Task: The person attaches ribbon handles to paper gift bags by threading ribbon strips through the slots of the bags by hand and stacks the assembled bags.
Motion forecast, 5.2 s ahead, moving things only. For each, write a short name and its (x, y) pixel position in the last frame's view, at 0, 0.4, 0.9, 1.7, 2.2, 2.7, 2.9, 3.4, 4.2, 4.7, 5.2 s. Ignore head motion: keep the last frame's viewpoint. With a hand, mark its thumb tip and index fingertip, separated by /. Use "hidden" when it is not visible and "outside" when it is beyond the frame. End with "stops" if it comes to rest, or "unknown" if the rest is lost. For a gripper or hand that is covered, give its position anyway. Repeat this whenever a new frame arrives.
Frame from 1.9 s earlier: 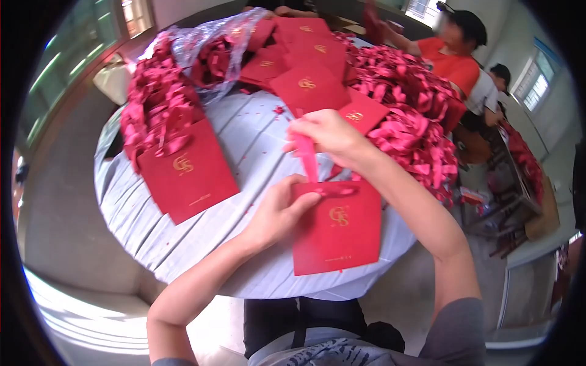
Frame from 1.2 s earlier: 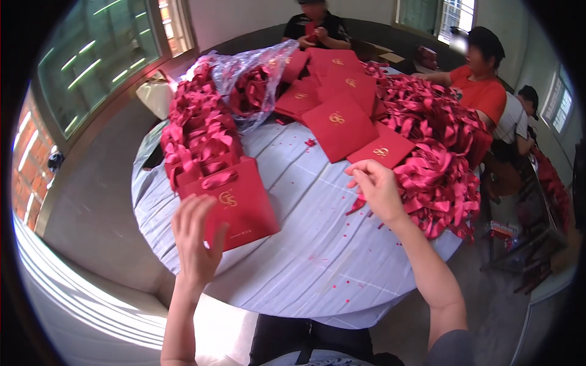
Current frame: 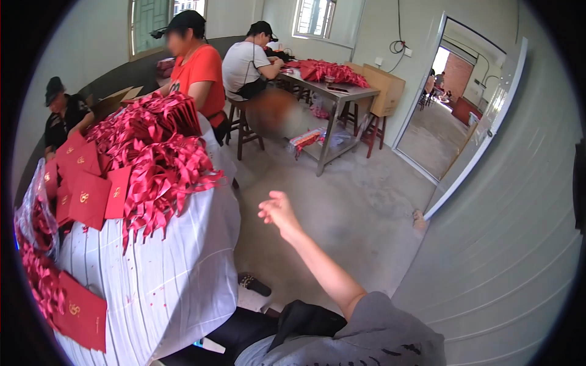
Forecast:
red paper gift bag with gold logo: (89, 199) (89, 199) (89, 199) (105, 199) (77, 211) (90, 277) (92, 276) (89, 273) (93, 264) (96, 251) (104, 243)
pink satin ribbon strip: (125, 238) (125, 238) (125, 238) (119, 245) (133, 276) (132, 268) (135, 272) (144, 266) (86, 255) (98, 256) (94, 218)
right hand: (264, 204)/(270, 193) (258, 195)/(263, 183) (186, 203)/(178, 190) (132, 250)/(127, 246) (147, 270)/(143, 268) (137, 263)/(135, 259) (140, 266)/(137, 260) (150, 262)/(145, 257) (99, 258)/(95, 255) (107, 263)/(103, 255) (102, 221)/(99, 216)

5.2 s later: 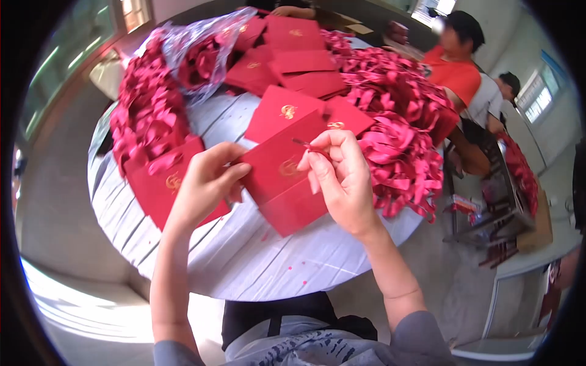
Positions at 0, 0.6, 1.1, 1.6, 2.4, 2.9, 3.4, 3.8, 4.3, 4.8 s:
red paper gift bag with gold logo: (288, 174) (297, 173) (307, 169) (312, 179) (292, 198) (313, 206) (312, 207) (314, 196) (314, 184) (311, 213)
pink satin ribbon strip: (309, 147) (281, 176) (285, 185) (295, 190) (319, 218) (334, 235) (331, 237) (314, 216) (267, 160) (305, 224)
left hand: (245, 166)/(249, 160) (254, 173)/(260, 168) (267, 186)/(268, 171) (275, 192)/(280, 176) (278, 203)/(290, 187) (271, 199)/(273, 185) (286, 200)/(286, 185) (293, 202)/(287, 188) (294, 205)/(299, 183) (278, 202)/(287, 191)
right hand: (312, 156)/(312, 146) (281, 180)/(286, 179) (286, 189)/(294, 193) (298, 191)/(304, 208) (306, 197)/(323, 174) (293, 183)/(288, 189) (287, 176)/(282, 175) (264, 120)/(262, 126) (300, 216)/(311, 209) (267, 184)/(273, 179)

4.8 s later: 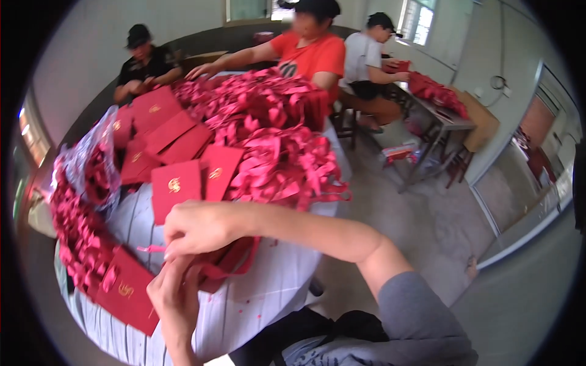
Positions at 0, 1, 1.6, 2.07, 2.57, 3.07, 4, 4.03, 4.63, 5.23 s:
red paper gift bag with gold logo: (220, 263) (213, 264) (204, 239) (215, 242) (214, 242) (221, 239) (219, 251) (220, 251) (224, 236) (230, 233)
pink satin ribbon strip: (224, 273) (208, 265) (197, 256) (239, 257) (264, 242) (243, 274) (237, 243) (238, 244) (245, 278) (253, 272)
left hand: (192, 268)/(189, 256) (185, 262)/(183, 248) (175, 253)/(174, 244) (189, 252)/(185, 248) (191, 252)/(192, 237) (205, 220)/(203, 211) (208, 229)/(208, 220) (208, 230)/(207, 221) (212, 238)/(214, 223) (221, 236)/(224, 216)
right hand: (175, 258)/(182, 250) (155, 241)/(164, 227) (199, 261)/(208, 249) (283, 261)/(278, 255) (333, 233)/(330, 224) (279, 230)/(266, 227) (228, 231)/(236, 238) (228, 232)/(236, 239) (233, 235)/(237, 239) (236, 229)/(238, 223)

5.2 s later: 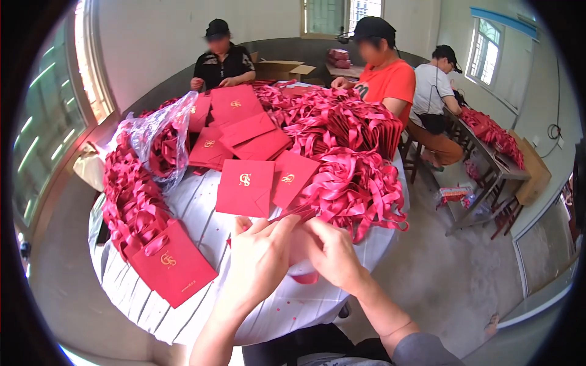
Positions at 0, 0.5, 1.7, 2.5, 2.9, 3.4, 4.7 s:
red paper gift bag with gold logo: (295, 236) (298, 248) (294, 251) (296, 240) (297, 243) (297, 244) (274, 261)
pink satin ribbon strip: (305, 276) (308, 267) (308, 258) (288, 193) (295, 189) (296, 194) (273, 200)
left hand: (286, 237)/(293, 219) (293, 242)/(293, 235) (293, 246)/(294, 238) (290, 238)/(290, 231) (287, 237)/(287, 231) (284, 237)/(283, 231) (241, 215)/(233, 217)
right hand: (300, 233)/(303, 229) (309, 237)/(304, 226) (297, 222)/(296, 221) (284, 199)/(278, 208) (297, 178)/(280, 191) (284, 207)/(279, 208) (265, 208)/(268, 213)

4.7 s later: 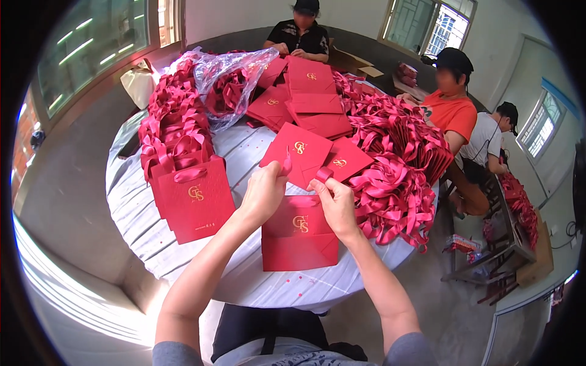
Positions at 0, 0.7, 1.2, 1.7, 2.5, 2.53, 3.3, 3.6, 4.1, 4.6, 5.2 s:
red paper gift bag with gold logo: (299, 233) (297, 248) (298, 249) (299, 250) (298, 251) (298, 250) (302, 246) (298, 245) (304, 240) (287, 228) (305, 233)
pink satin ribbon strip: (320, 177) (310, 192) (314, 196) (266, 199) (269, 200) (269, 198) (282, 205) (276, 206) (283, 213) (331, 188) (299, 189)
left hand: (284, 179)/(275, 178) (311, 246)/(314, 226) unknown
right hand: (313, 181)/(311, 186) (304, 195)/(306, 201) (310, 189)/(321, 194) (266, 205)/(276, 198) (265, 198)/(274, 195) (265, 198)/(274, 195) (290, 172)/(300, 165) (373, 199)/(371, 193) (408, 261)/(405, 254) (319, 242)/(320, 227) (334, 212)/(328, 206)

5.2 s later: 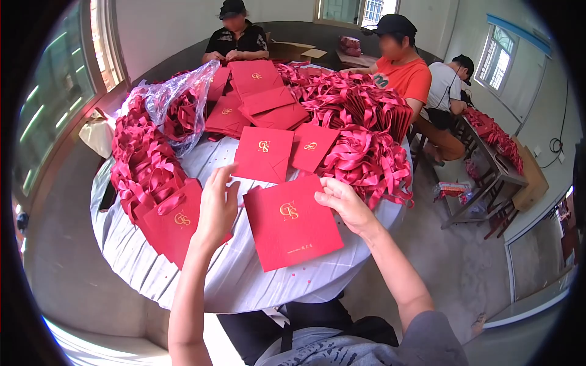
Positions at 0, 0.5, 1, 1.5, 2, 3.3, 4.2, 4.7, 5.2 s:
red paper gift bag with gold logo: (293, 222) (288, 217) (285, 227) (264, 208) (264, 209) (233, 190) (259, 190) (259, 191) (265, 199)
pink satin ribbon strip: (274, 184) (250, 193) (249, 202) (220, 192) (225, 192) (225, 150) (239, 152) (247, 151) (216, 195)
pink satin ribbon strip: hidden hidden hidden (348, 165) (346, 160) (278, 243) (236, 194) (233, 200) (299, 226)
left hand: (238, 190)/(240, 166) (253, 215)/(257, 198) (250, 228)/(252, 220) (224, 212)/(225, 205) (228, 215)/(231, 207) (203, 195)/(201, 185) (218, 199)/(222, 190) (224, 203)/(221, 193) (221, 211)/(225, 199)
right hand: (314, 195)/(306, 192) (311, 205)/(323, 175) (314, 219)/(302, 210) (348, 165)/(352, 158) (343, 156)/(346, 154) (286, 240)/(283, 236) (237, 200)/(239, 199) (234, 204)/(237, 202) (233, 205)/(243, 212)

